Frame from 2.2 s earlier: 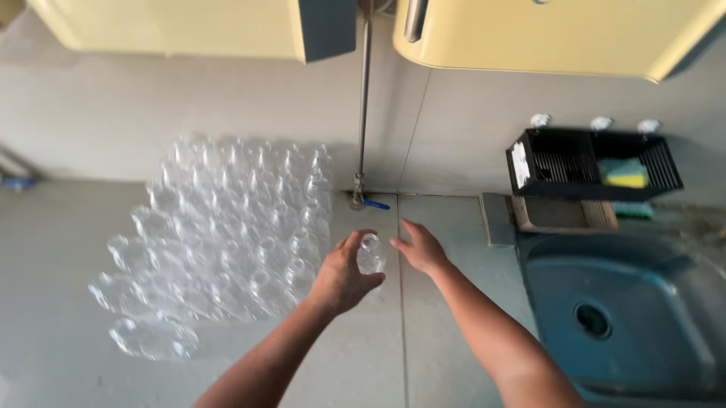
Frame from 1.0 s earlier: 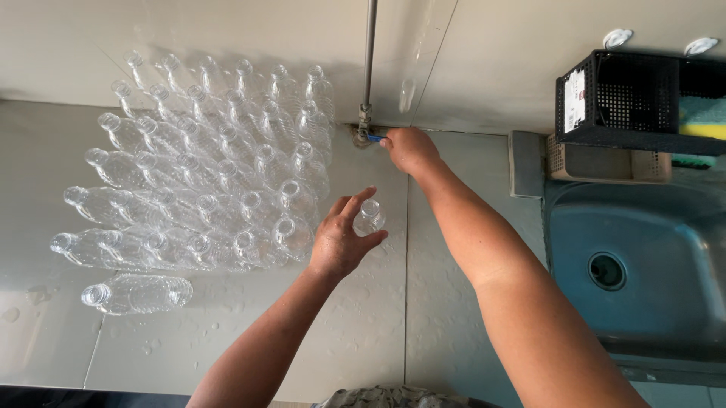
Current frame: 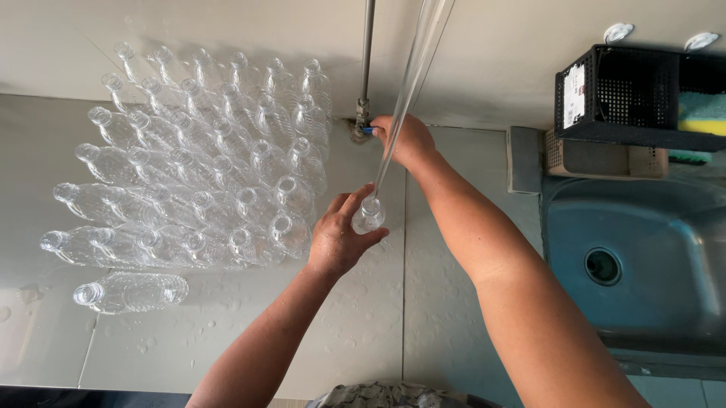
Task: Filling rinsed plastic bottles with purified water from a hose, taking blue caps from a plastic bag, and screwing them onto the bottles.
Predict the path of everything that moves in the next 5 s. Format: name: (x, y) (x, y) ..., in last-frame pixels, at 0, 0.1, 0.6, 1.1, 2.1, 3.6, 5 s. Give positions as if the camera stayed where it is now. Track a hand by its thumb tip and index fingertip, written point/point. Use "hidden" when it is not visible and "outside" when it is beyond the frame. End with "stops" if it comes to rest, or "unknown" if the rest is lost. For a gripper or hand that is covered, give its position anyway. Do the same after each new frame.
left hand: (386, 240)/(372, 191) (386, 240)/(371, 191) (388, 240)/(370, 191) (387, 241)/(370, 191) (374, 270)/(337, 207) (406, 223)/(382, 188) (397, 227)/(384, 201)
right hand: (377, 135)/(376, 138) (378, 133)/(375, 134) (389, 149)/(385, 134) (395, 146)/(392, 149) (395, 145)/(394, 130) (391, 142)/(390, 148) (389, 137)/(374, 134)

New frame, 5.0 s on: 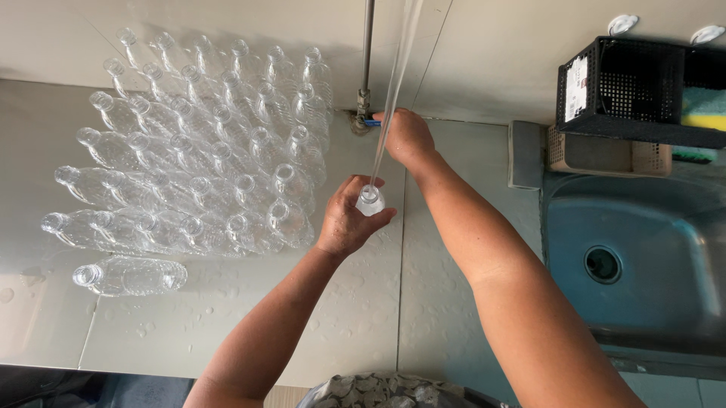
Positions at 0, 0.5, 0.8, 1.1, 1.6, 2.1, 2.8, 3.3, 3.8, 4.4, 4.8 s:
left hand: (394, 217)/(381, 191) (394, 221)/(381, 192) (394, 220)/(381, 192) (393, 220)/(381, 191) (392, 230)/(361, 189) (389, 229)/(366, 195) stops
right hand: (388, 129)/(373, 125) (386, 128)/(374, 124) (386, 128)/(373, 125) (387, 129)/(375, 126) (388, 125)/(375, 124) (388, 127)/(374, 123) (395, 143)/(378, 128) (391, 137)/(378, 127) (389, 132)/(377, 129) stops

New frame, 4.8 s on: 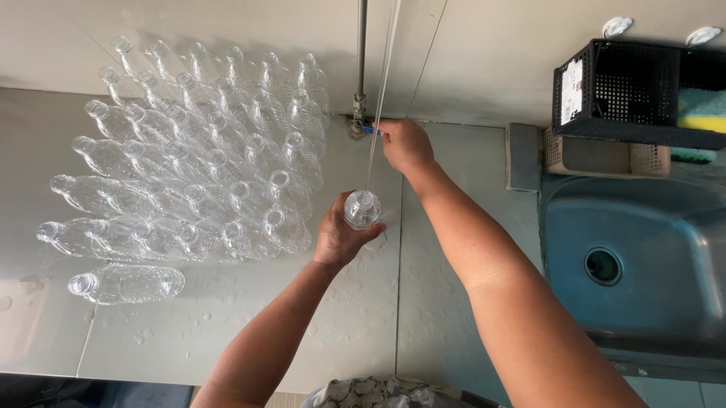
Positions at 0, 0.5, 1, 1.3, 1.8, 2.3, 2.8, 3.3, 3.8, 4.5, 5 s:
clear plastic bottle: (362, 210) (356, 238) outside outside (36, 96) (40, 108) (40, 108) (40, 108) (40, 108) (40, 108) (242, 206)
left hand: (385, 235)/(362, 202) (376, 268)/(352, 228) (12, 282)/outside outside (68, 106)/(42, 101) (78, 131)/(31, 111) (86, 355)/(80, 358) outside outside outside unknown
right hand: (388, 139)/(378, 138) (388, 148)/(376, 136) (411, 161)/(405, 136) (445, 232)/(463, 209) (440, 273)/(452, 257) (409, 260)/(419, 242) (368, 292)/(387, 301) unknown

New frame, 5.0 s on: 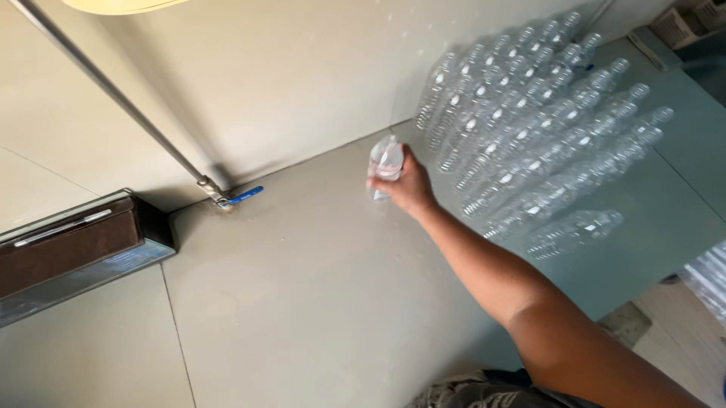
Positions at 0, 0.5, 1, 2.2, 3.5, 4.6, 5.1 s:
clear plastic bottle: (385, 165) (408, 257) (582, 257) (490, 124) (492, 122) (483, 131) (484, 129)
plastic bag of blue caps: hidden (245, 318) (356, 271) (481, 217) stops
blue bottle cap: hidden hidden hidden hidden (516, 182) (494, 112) (495, 106)
right hand: (368, 189)/(390, 161) (395, 290)/(401, 245) (537, 291)/(552, 256) (468, 153)/(482, 127) (522, 188)/(522, 184) (500, 125)/(506, 113) (484, 120)/(515, 110)

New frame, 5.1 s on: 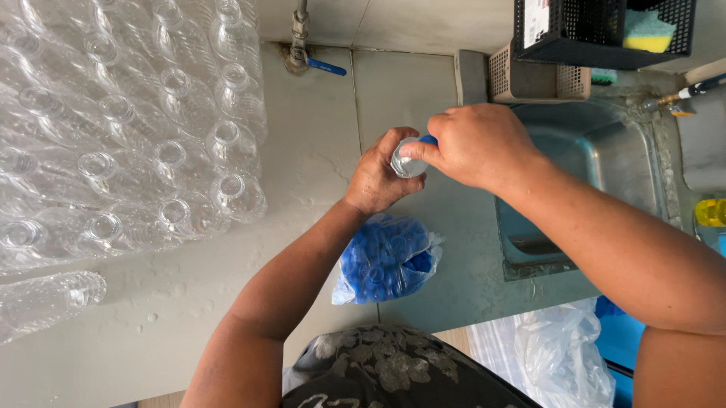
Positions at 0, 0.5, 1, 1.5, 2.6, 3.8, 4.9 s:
clear plastic bottle: (410, 159) (420, 155) (421, 201) (434, 268) (385, 240) outside outside
blue bottle cap: (428, 142) (441, 134) (441, 171) (434, 215) hidden outside hidden
left hand: (427, 187)/(417, 140) (437, 192)/(431, 137) (431, 235)/(428, 176) (381, 240)/(367, 180) (342, 241)/(322, 233) outside (43, 339)/outside
right hand: (408, 163)/(453, 151) (423, 154)/(463, 129) (418, 215)/(472, 182) (414, 226)/(464, 228) (452, 184)/(465, 213) (453, 207)/(458, 215) (382, 154)/(393, 156)

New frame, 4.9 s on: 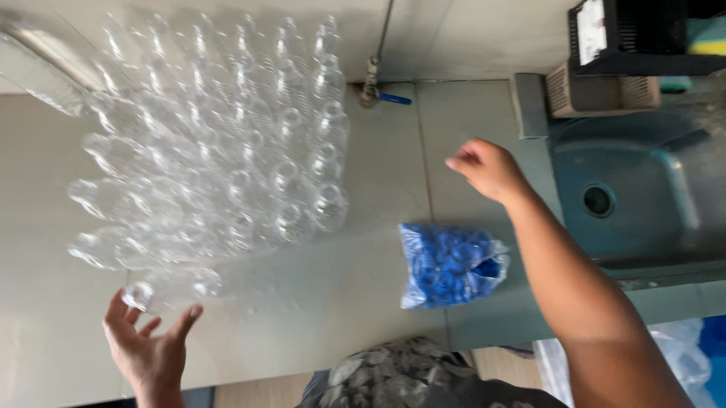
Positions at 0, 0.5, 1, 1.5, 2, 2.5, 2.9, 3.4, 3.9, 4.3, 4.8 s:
clear plastic bottle: (172, 290) (459, 222) (450, 141) (425, 168) (409, 178) stops
plastic bag of blue caps: (450, 265) (450, 265) (450, 265) (450, 265) (450, 265) (465, 288) (478, 300) stops
left hand: (192, 310)/(127, 294) (477, 261)/(432, 194) (470, 183)/(431, 128) (442, 196)/(411, 153) (427, 201)/(397, 164) stops
right hand: (450, 168)/(460, 170) (402, 106)/(400, 101) (408, 100)/(402, 105) (405, 98)/(405, 109) (438, 158)/(439, 152) (450, 276)/(443, 250) (468, 285)/(466, 260) (420, 127)/(428, 97) (405, 97)/(402, 98) (409, 99)/(399, 95) (412, 108)/(400, 93)

